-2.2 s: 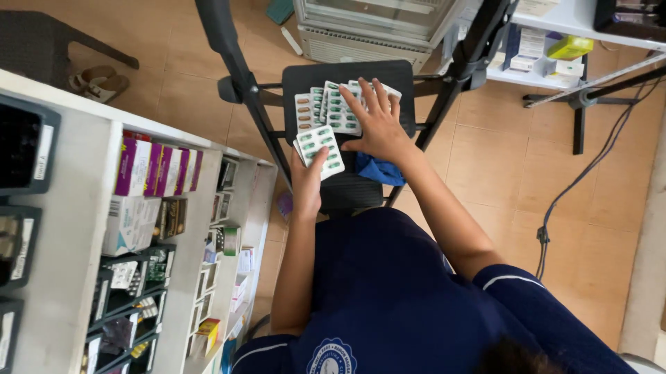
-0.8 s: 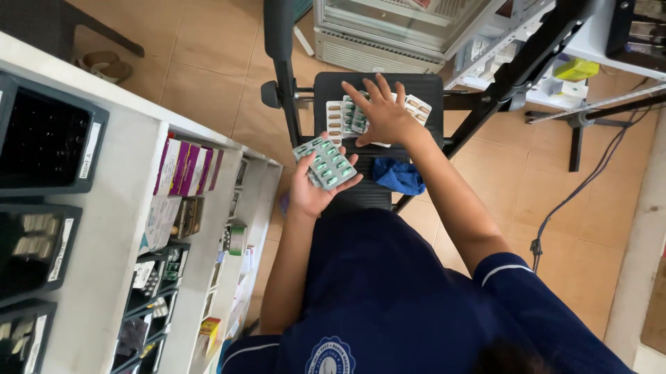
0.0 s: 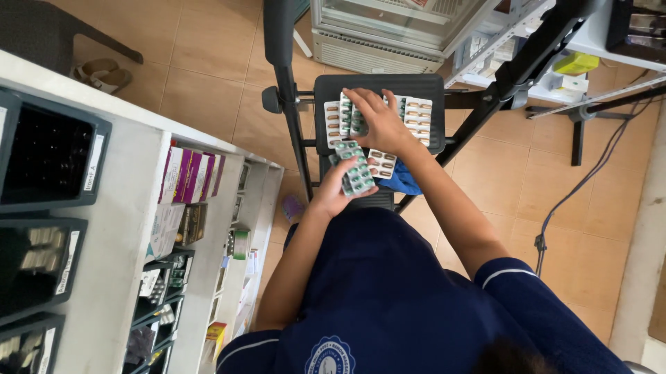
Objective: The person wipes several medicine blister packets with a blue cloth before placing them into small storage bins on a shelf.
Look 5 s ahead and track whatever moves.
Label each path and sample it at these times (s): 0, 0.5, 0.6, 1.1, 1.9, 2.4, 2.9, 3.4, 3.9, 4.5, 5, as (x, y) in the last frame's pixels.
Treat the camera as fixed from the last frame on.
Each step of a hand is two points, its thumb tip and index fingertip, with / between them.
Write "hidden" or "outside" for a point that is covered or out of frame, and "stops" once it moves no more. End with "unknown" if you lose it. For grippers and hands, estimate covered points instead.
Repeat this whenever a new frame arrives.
stack of green capsule blister packs: (354, 170) (331, 164) (332, 164) (348, 170) (319, 170) (339, 171) (342, 167) (329, 158) (341, 160) (352, 162) (330, 162)
green capsule blister pack: (352, 116) (341, 146) (344, 158) hidden hidden hidden hidden hidden hidden hidden hidden
green capsule blister pack: (396, 106) (396, 106) (396, 106) (396, 106) (396, 106) (396, 106) (396, 106) (396, 106) (396, 106) (430, 116) (406, 194)
orange capsule blister pack: (382, 164) (382, 164) (382, 164) (371, 163) (360, 162) (357, 161) (385, 143) (357, 118) (345, 138) stops
left hand: (355, 155)/(361, 152) (318, 132)/(346, 138) (315, 138)/(345, 137) (349, 170)/(365, 153) (320, 172)/(314, 137) (348, 173)/(333, 147) (353, 174)/(339, 128) (353, 162)/(316, 126) (360, 171)/(335, 128) (370, 175)/(345, 131) (325, 140)/(345, 135)
right hand: (355, 141)/(347, 90) (346, 176)/(333, 108) (345, 187)/(324, 125) (347, 213)/(333, 140) (354, 190)/(347, 165) (355, 182)/(346, 146) (369, 175)/(387, 128) (342, 146)/(359, 122) (391, 149)/(388, 95) (386, 125)/(382, 77) (343, 181)/(342, 117)

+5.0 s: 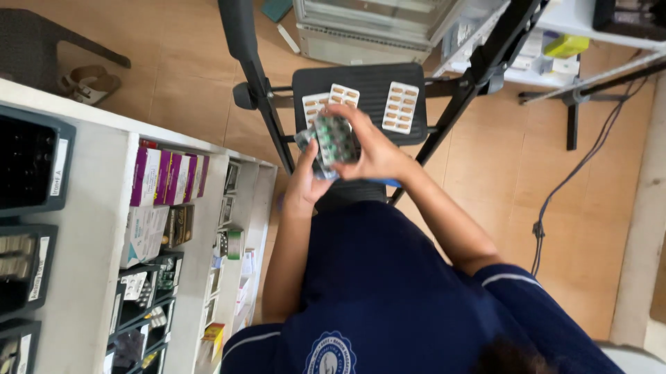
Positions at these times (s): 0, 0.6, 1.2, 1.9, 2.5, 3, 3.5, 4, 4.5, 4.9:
stack of green capsule blister packs: (316, 152) (321, 196) (214, 358) outside outside outside outside outside stops
green capsule blister pack: (336, 140) (310, 228) hidden hidden hidden hidden hidden hidden hidden hidden
left hand: (311, 129)/(332, 125) (323, 199)/(314, 142) (248, 292)/(240, 232) outside outside outside outside outside outside (222, 253)/(214, 234)
right hand: (329, 170)/(327, 106) (333, 232)/(313, 162) (259, 312)/(215, 288) outside outside outside outside outside outside (229, 227)/(206, 225)

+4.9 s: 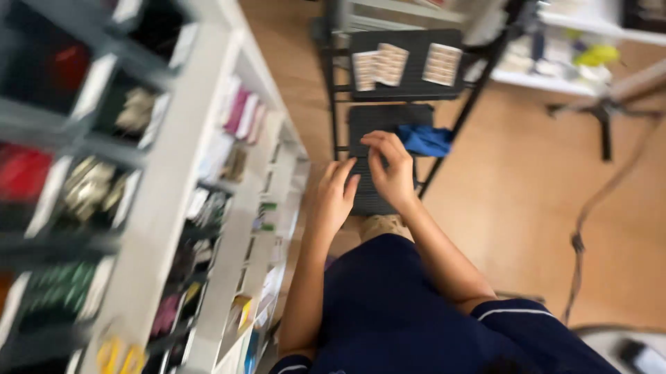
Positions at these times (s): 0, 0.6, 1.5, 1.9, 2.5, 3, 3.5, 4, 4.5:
orange capsule blister pack with a cut corner: (364, 71) (375, 91) (412, 99) (445, 98) (431, 101) (372, 111) (188, 185) (90, 209) (91, 205)
orange capsule blister pack: (389, 64) (398, 89) (423, 89) (449, 93) (435, 95) (375, 105) (182, 188) (79, 215) (80, 211)
orange capsule blister pack: (442, 64) (442, 64) (465, 56) (464, 78) (447, 81) (385, 88) (156, 202) (28, 245) (23, 242)
left hand: (359, 177)/(356, 161) (384, 108)/(365, 88) (420, 98)/(409, 86) (440, 114)/(423, 95) (436, 116)/(415, 107) (376, 109)/(348, 107) (194, 164)/(150, 170) (107, 221)/(88, 201) (83, 212)/(76, 190)
right hand: (374, 150)/(361, 142) (409, 111)/(412, 94) (443, 95)/(454, 81) (462, 115)/(463, 89) (442, 113)/(441, 98) (378, 135)/(382, 101) (208, 208)/(204, 182) (92, 236)/(104, 212) (79, 227)/(89, 198)

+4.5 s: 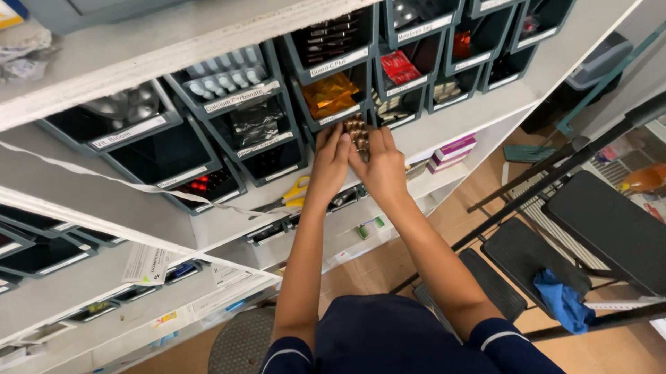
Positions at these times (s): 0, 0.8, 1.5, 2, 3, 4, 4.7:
orange capsule blister pack: (357, 136) (352, 135) (341, 123) hidden hidden hidden hidden
left hand: (347, 138)/(343, 122) (336, 146)/(320, 126) (338, 143)/(333, 126) (337, 142)/(333, 126) (418, 144)/(419, 124) (394, 130)/(386, 114) (401, 124)/(385, 97)
right hand: (347, 146)/(366, 131) (364, 133)/(360, 144) (346, 113)/(343, 116) (343, 120)/(342, 115) (447, 122)/(438, 116) (429, 113)/(410, 113) (418, 111)/(408, 113)

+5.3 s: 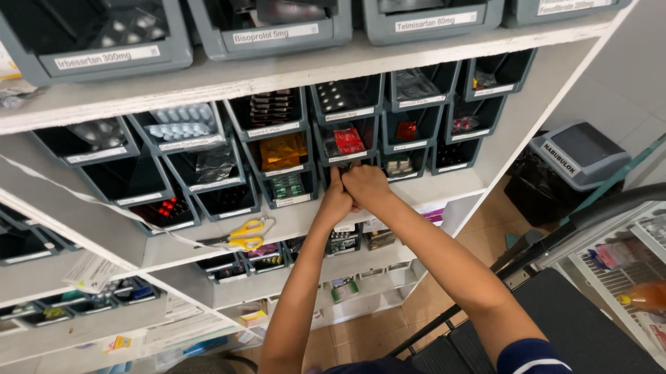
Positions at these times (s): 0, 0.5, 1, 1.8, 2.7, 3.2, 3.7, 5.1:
bunch of cream capsule blister packs: (346, 169) (348, 167) (358, 181) (562, 275) (580, 277) (598, 292) (595, 290) (554, 310)
left hand: (352, 197)/(340, 161) (353, 195)/(337, 166) (349, 199)/(339, 189) (541, 289)/(534, 275) (534, 274)/(531, 262) (526, 286)/(526, 269) (537, 292)/(541, 271) (339, 187)/(329, 177)
right hand: (355, 179)/(355, 186) (360, 183)/(354, 180) (372, 198)/(372, 201) (562, 302)/(557, 300) (579, 311)/(579, 306) (602, 303)/(611, 295) (610, 314)/(616, 307) (341, 195)/(328, 178)

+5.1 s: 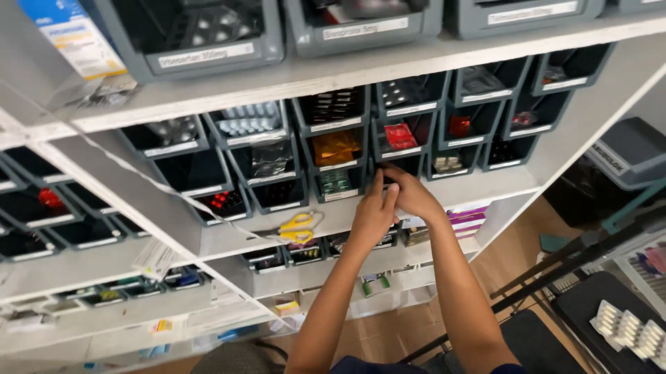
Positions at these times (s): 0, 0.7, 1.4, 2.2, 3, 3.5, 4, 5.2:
bunch of cream capsule blister packs: (631, 332) (631, 332) (631, 332) (631, 332) outside outside stops
single cream capsule blister pack: hidden (420, 178) (642, 309) outside (652, 272) outside outside hidden
left hand: (396, 187)/(381, 175) (434, 203)/(407, 175) (630, 320)/(617, 281) (619, 276)/(600, 251) (630, 281)/(627, 255) outside outside outside
right hand: (392, 194)/(378, 176) (440, 233)/(428, 199) outside outside (665, 275)/outside outside outside outside

